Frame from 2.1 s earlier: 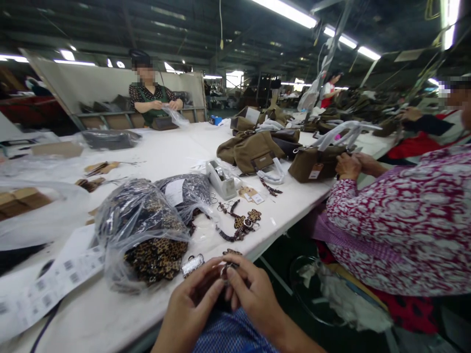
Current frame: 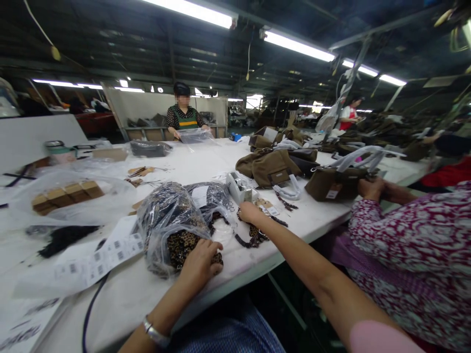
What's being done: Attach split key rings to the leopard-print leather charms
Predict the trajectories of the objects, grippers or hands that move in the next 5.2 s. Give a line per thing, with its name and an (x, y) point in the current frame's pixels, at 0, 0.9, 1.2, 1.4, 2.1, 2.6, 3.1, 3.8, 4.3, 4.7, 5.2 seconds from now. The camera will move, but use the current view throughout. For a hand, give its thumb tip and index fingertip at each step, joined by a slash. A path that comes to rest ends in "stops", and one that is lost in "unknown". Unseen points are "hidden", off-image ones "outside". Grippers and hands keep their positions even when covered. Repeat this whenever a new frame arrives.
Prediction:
leopard-print flower charm: (217, 258) (220, 245) (223, 248) (223, 251) (222, 273) (219, 277) (221, 278) hidden hidden hidden hidden
silver split key ring: hidden (223, 255) (226, 255) (230, 261) (227, 258) (225, 270) (224, 271) (226, 261) (227, 259) (234, 254) (249, 249)
left hand: (217, 264)/(222, 253) (217, 253)/(210, 228) (215, 257)/(214, 250) (213, 257)/(214, 253) (223, 265)/(225, 269) (223, 269)/(224, 274) (220, 271)/(222, 273) (221, 271)/(223, 272) (224, 264)/(223, 269) (233, 255)/(230, 256) (247, 242)/(240, 248)
right hand: (236, 211)/(238, 207) (226, 253)/(222, 259) (230, 252)/(227, 258) (230, 254)/(227, 261) (230, 257)/(227, 264) (226, 262)/(226, 269) (226, 268)/(222, 271) (229, 256)/(223, 253) (229, 255)/(224, 255) (236, 255)/(230, 251) (250, 250)/(244, 243)

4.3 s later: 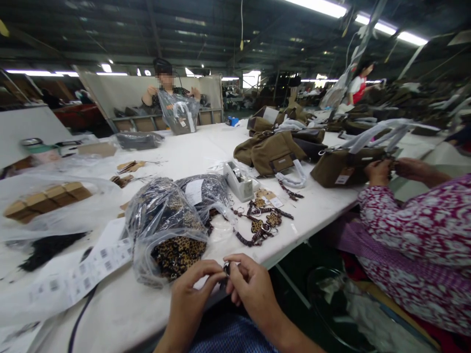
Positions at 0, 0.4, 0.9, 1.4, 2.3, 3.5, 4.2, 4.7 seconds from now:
leopard-print flower charm: hidden hidden hidden hidden hidden hidden (243, 243) (274, 218)
silver split key ring: (227, 268) (235, 260) (251, 253) (250, 252) (256, 264) (241, 262) (237, 261) (278, 196)
dark braided leather strap: hidden hidden hidden hidden (214, 243) (236, 284) (241, 276) (266, 219)
left hand: (222, 274)/(222, 279) (232, 263)/(230, 263) (249, 246)/(241, 252) (247, 239)/(242, 248) (206, 283)/(219, 275) (237, 270)/(240, 275) (236, 265)/(236, 252) (220, 227)/(225, 224)
right hand: (228, 263)/(223, 261) (237, 261)/(230, 255) (253, 254)/(246, 245) (254, 254)/(247, 249) (261, 260)/(252, 256) (244, 254)/(238, 252) (240, 263)/(234, 255) (281, 192)/(275, 188)

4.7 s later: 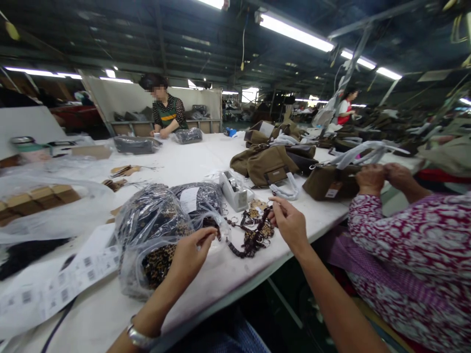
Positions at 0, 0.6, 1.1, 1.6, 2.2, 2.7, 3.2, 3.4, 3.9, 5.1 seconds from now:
dark braided leather strap: hidden hidden hidden (207, 245) (199, 275) (204, 272) (194, 284) (190, 292) (191, 282) (200, 265)
silver split key ring: hidden hidden hidden hidden hidden hidden hidden hidden (237, 210) (226, 275)
left hand: (214, 237)/(218, 234) (207, 236)/(218, 231) (220, 237)/(226, 237) (201, 236)/(202, 230) (201, 256)/(202, 246) (207, 260)/(207, 252) (194, 253)/(200, 247) (191, 259)/(196, 249) (195, 247)/(200, 239) (178, 265)/(178, 254)
right hand: (274, 204)/(268, 199) (231, 219)/(233, 216) (230, 221)/(231, 216) (229, 216)/(230, 212) (244, 224)/(242, 225) (228, 222)/(230, 217) (227, 223)/(228, 217) (227, 224)/(228, 220) (238, 210)/(238, 213) (228, 268)/(225, 272)

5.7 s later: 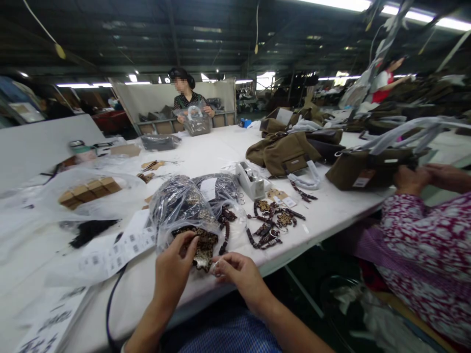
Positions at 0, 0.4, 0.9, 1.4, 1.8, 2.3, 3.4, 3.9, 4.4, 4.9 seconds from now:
dark braided leather strap: (226, 237) (226, 237) (226, 237) (226, 237) (226, 237) (226, 237) (224, 254) (238, 288) (244, 303) (247, 278)
silver split key ring: (214, 267) (224, 265) (224, 277) (236, 264) (229, 277) (234, 279) (250, 269) (243, 256) (241, 277) (252, 262)
leopard-print flower charm: (201, 259) (212, 266) (215, 270) (219, 275) (222, 292) (235, 299) hidden hidden hidden hidden
left hand: (198, 240)/(195, 235) (207, 253)/(214, 257) (222, 278)/(226, 278) (217, 268)/(220, 269) (223, 276)/(226, 279) (235, 288)/(235, 289) (228, 223)/(232, 221) (236, 260)/(239, 257) (234, 276)/(236, 271) (240, 267)/(245, 254)
right hand: (219, 261)/(215, 267) (225, 260)/(223, 264) (226, 291)/(220, 301) (239, 256)/(237, 261) (229, 266)/(228, 275) (240, 289)/(228, 272) (254, 264)/(249, 262) (246, 252)/(244, 253) (243, 271)/(242, 277) (258, 260)/(250, 245)

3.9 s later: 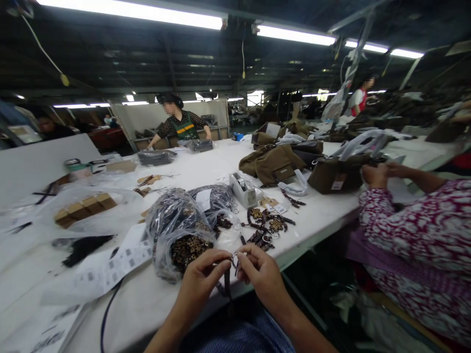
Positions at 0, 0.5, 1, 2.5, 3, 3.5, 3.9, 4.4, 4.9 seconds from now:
dark braided leather strap: (227, 279) (233, 292) (238, 275) hidden hidden hidden hidden hidden hidden
silver split key ring: (235, 260) (234, 280) (244, 264) hidden hidden hidden hidden hidden hidden
silver split key ring: hidden hidden hidden hidden hidden hidden (238, 220) (247, 221) (229, 280)
left hand: (229, 263)/(232, 261) (228, 279)/(230, 275) (233, 269)/(238, 258) (209, 278)/(215, 274) unknown
right hand: (238, 255)/(237, 258) (235, 273)/(235, 280) (249, 262)/(242, 249) (238, 204)/(235, 206) (226, 219)/(224, 216) (241, 225)/(236, 224) (239, 220)/(238, 219) (250, 222)/(248, 219) (230, 275)/(229, 278)

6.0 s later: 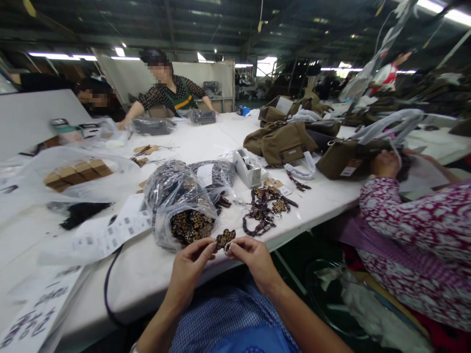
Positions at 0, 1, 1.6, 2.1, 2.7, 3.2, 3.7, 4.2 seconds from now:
leopard-print flower charm: (225, 238) (221, 264) hidden hidden (224, 239) (237, 238) (235, 252) hidden
silver split key ring: (228, 248) (229, 256) (237, 247) (244, 248) (228, 224) (243, 220) (242, 231) (246, 244)
dark braided leather strap: hidden (224, 201) (224, 201) (225, 202) (225, 193) (233, 200) (234, 226) (247, 260)
left hand: (214, 246)/(215, 242) (223, 257)/(226, 259) (231, 234)/(233, 230) (222, 209)/(226, 208) (217, 180)/(218, 176) (222, 208)/(225, 203) (221, 230)/(221, 224) (230, 248)/(235, 244)
right hand: (230, 245)/(229, 247) (229, 247)/(231, 255) (240, 244)/(234, 229) (249, 239)/(243, 228) (232, 217)/(236, 203) (244, 218)/(241, 218) (243, 231)/(236, 224) (249, 239)/(242, 243)

